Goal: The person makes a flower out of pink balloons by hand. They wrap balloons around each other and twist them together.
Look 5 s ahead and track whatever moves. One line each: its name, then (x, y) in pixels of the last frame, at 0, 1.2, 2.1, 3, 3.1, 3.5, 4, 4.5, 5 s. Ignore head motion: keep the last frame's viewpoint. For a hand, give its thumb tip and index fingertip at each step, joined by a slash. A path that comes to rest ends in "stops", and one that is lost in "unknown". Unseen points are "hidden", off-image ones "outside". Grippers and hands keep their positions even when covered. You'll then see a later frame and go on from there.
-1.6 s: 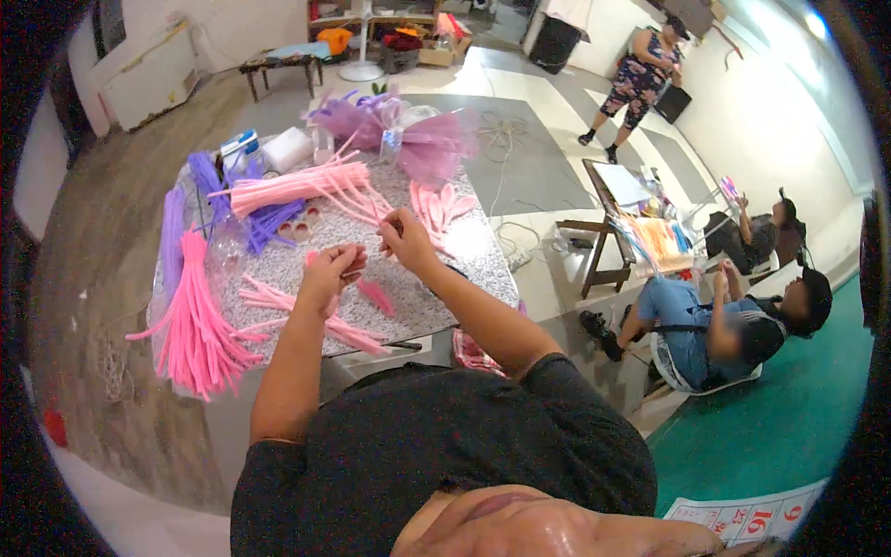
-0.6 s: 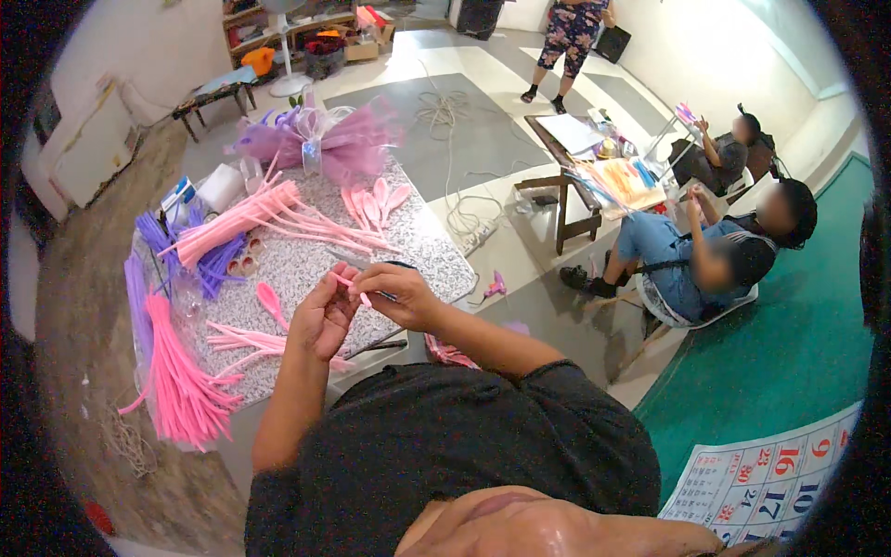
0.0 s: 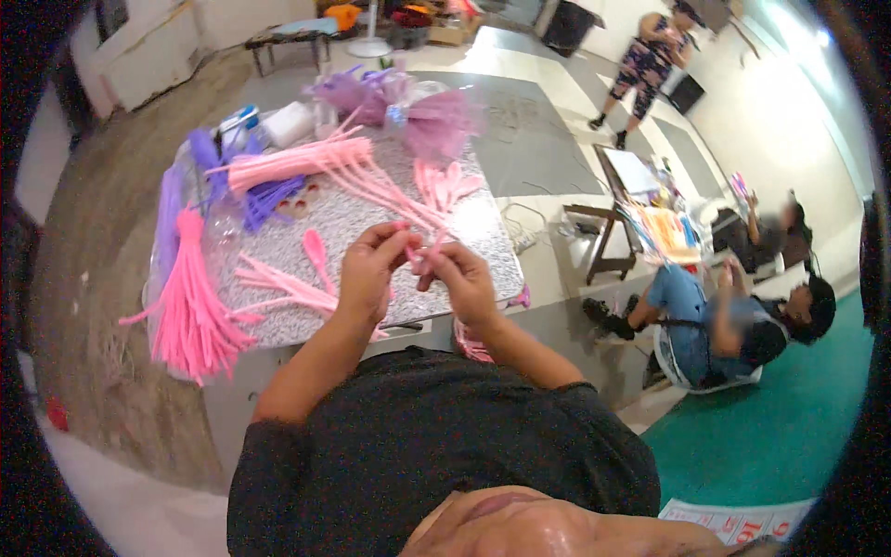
short pink pipe cleaner: (415, 248) (419, 264) (422, 284) (412, 277) (411, 273) (408, 273) (415, 291) (406, 270) (387, 244)
light pink pipe cleaner petal: hidden hidden (571, 44) (571, 44) (571, 44) (571, 44) (571, 44) (571, 44) (324, 225)
left hand: (400, 234)/(402, 225) (415, 257)/(421, 253) (419, 258)/(428, 263) (397, 253)/(406, 256) (396, 254)/(405, 256) (394, 252)/(402, 257) (400, 278)/(395, 275) (361, 259)/(358, 253) (323, 223)/(315, 223)
right hand: (434, 259)/(423, 261) (424, 274)/(426, 284) (435, 269)/(422, 281) (421, 290)/(408, 292) (421, 290)/(407, 292) (417, 289)/(410, 289) (434, 297)/(427, 293) (427, 282)/(420, 275) (418, 263)/(420, 251)

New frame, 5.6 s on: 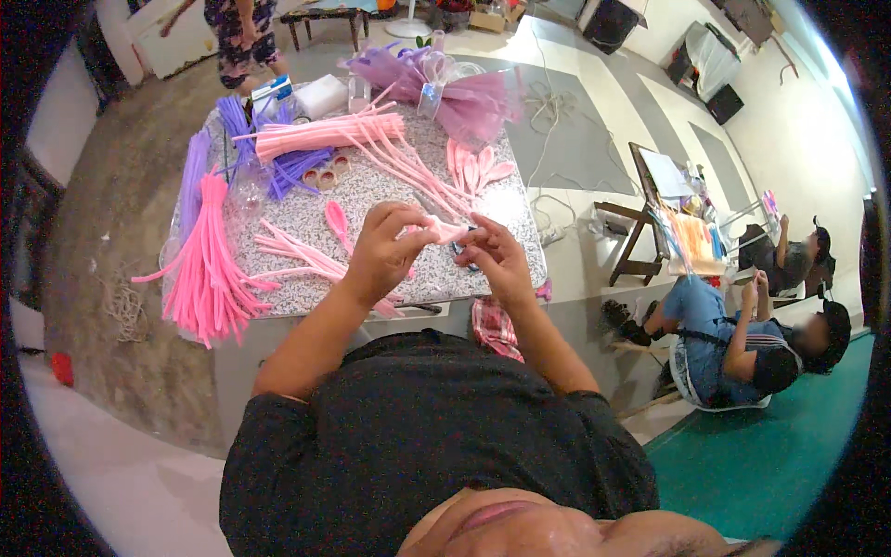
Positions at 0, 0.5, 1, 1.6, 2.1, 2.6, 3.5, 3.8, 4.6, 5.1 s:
short pink pipe cleaner: (397, 255) (397, 255) (397, 255) (397, 255) (397, 255) (397, 255) (402, 250) (442, 263) stops
light pink pipe cleaner petal: (445, 231) (447, 244) (475, 230) (504, 211) (483, 205) (500, 213) stops
left hand: (425, 243)/(434, 237) (422, 240)/(424, 231) (378, 214)/(373, 202) (317, 196)/(312, 186) (303, 216)/(299, 203) (338, 216)/(329, 200) (369, 230)/(366, 215) (437, 277)/(434, 265) (443, 270)/(442, 272) (443, 265)/(434, 266)
right hand: (472, 249)/(469, 225) (466, 263)/(459, 251) (493, 244)/(488, 235) (530, 229)/(527, 211) (485, 224)/(481, 212) (470, 251)/(464, 242) (427, 264)/(431, 261) (460, 265)/(463, 260) (452, 256)/(447, 250) (454, 256)/(450, 257)

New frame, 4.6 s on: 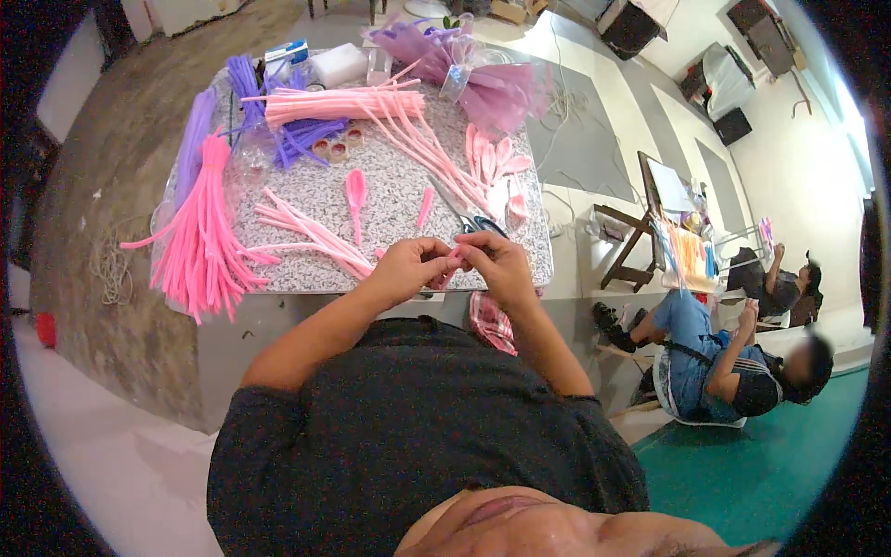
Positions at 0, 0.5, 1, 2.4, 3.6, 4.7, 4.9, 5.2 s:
short pink pipe cleaner: (425, 207) (425, 207) (426, 207) (457, 242) (442, 244) (446, 245) (449, 247) (442, 240)
short pink pipe cleaner: (454, 259) (456, 261) (507, 252) (466, 261) (450, 276) (448, 280) (441, 285) hidden
left hand: (455, 260)/(453, 262) (456, 255)/(445, 255) (430, 198)/(414, 199) (443, 249)/(441, 246) (441, 234)/(439, 228) (444, 237)/(442, 227) (446, 241)/(444, 232) (436, 234)/(439, 229)
right hand: (466, 247)/(461, 240) (468, 247)/(462, 247) (518, 241)/(516, 237) (471, 250)/(470, 245) (456, 265)/(454, 263) (449, 270)/(447, 269) (441, 275)/(439, 272) (457, 269)/(457, 263)

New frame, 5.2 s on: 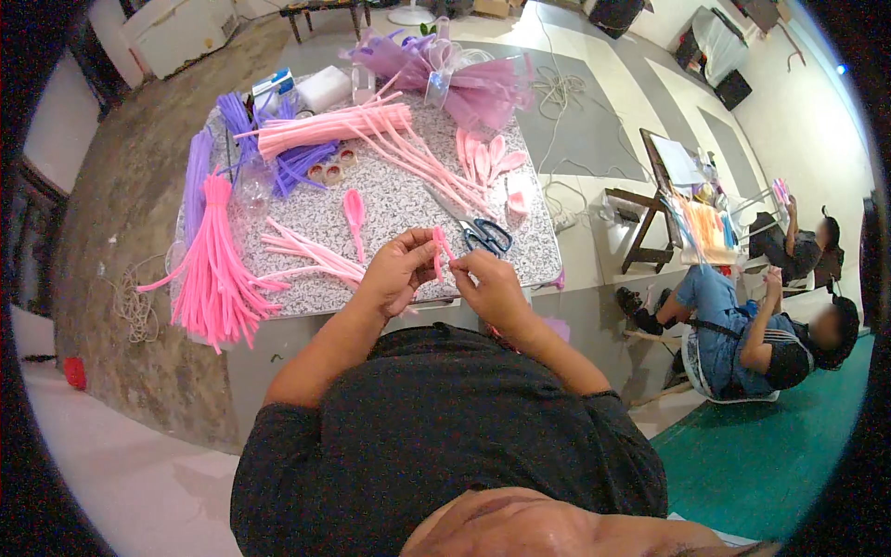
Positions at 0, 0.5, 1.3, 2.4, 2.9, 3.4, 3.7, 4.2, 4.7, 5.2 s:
short pink pipe cleaner: (441, 248) (437, 249) (463, 239) (447, 272) (442, 272) (444, 267) (441, 270) (438, 273) (423, 252) (403, 240)
left hand: (434, 242)/(438, 237) (434, 242)/(435, 240) (459, 264)/(455, 265) (452, 265)/(452, 260) (445, 260)/(445, 256) (451, 262)/(448, 259) (446, 257)/(446, 256) (438, 249)/(439, 251) (417, 233)/(419, 232) (399, 223)/(408, 227)
right hand: (459, 275)/(459, 268) (457, 277)/(456, 271) (486, 222)/(483, 218) (463, 257)/(458, 250) (455, 266)/(460, 262) (462, 257)/(466, 256) (458, 262)/(463, 260) (446, 267)/(449, 259) (424, 255)/(422, 271) (402, 251)/(400, 261)

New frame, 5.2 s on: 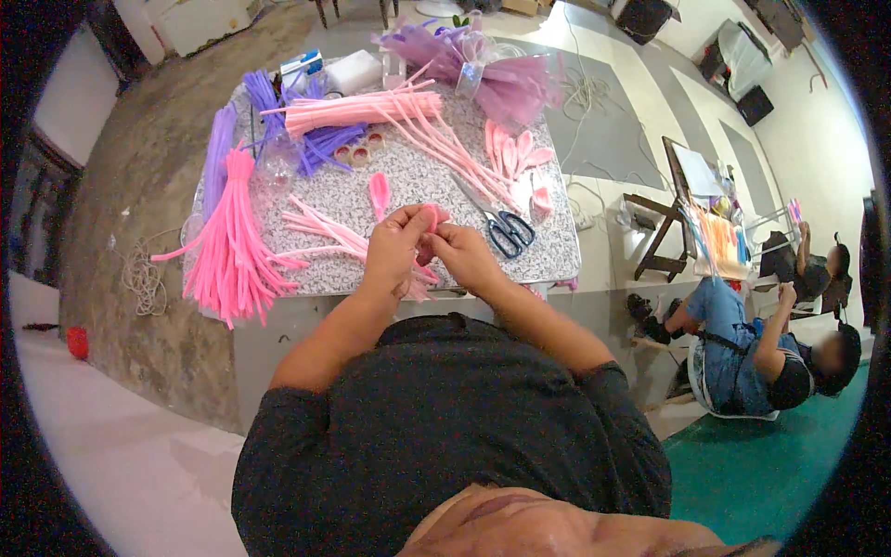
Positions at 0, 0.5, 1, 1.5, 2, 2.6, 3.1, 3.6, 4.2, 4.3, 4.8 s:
short pink pipe cleaner: (429, 227) (338, 207) (419, 243) (449, 258) (448, 245) (453, 242) (452, 236) (455, 243) (448, 253) (448, 256) (458, 274)
short pink pipe cleaner: (425, 274) (415, 268) (454, 229) (468, 250) (461, 236) (470, 230) (465, 224) (474, 228) (466, 239) (467, 244) (474, 256)
left hand: (427, 210)/(434, 214) (325, 187)/(334, 186) (419, 219)/(426, 223) (448, 233)/(459, 244) (437, 219)/(454, 222) (440, 218)/(453, 220) (444, 222)/(446, 216) (442, 221)/(451, 223) (445, 228)/(456, 232) (450, 232)/(459, 236) (464, 251)/(472, 257)
right hand: (426, 237)/(423, 247) (412, 256)/(422, 253) (451, 208)/(454, 210) (476, 220)/(479, 219) (466, 250)/(465, 232) (478, 240)/(477, 227) (477, 229)/(476, 215) (482, 232)/(480, 217) (475, 246)/(468, 229) (475, 253)/(464, 238) (487, 258)/(481, 247)

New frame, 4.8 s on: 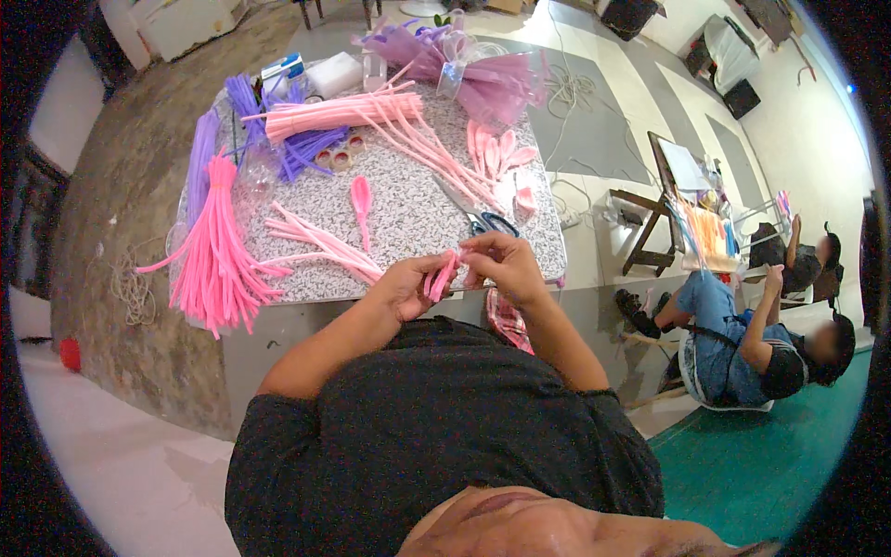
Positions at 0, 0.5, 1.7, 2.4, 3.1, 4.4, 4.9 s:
short pink pipe cleaner: (441, 277) (464, 282) (448, 285) (451, 276) (450, 273) (438, 278) (434, 260)
short pink pipe cleaner: (457, 258) (478, 254) (472, 258) (478, 251) (468, 256) hidden hidden
left hand: (447, 253)/(456, 259) (471, 274)/(476, 276) (455, 269)/(460, 272) (458, 277)/(452, 279) (460, 279)/(454, 281) (446, 256)/(450, 263) (433, 241)/(437, 241)
right hand: (470, 260)/(464, 249) (485, 243)/(479, 235) (485, 248)/(480, 248) (489, 243)/(486, 243) (476, 253)/(477, 252) (463, 262)/(464, 260) (443, 261)/(444, 265)

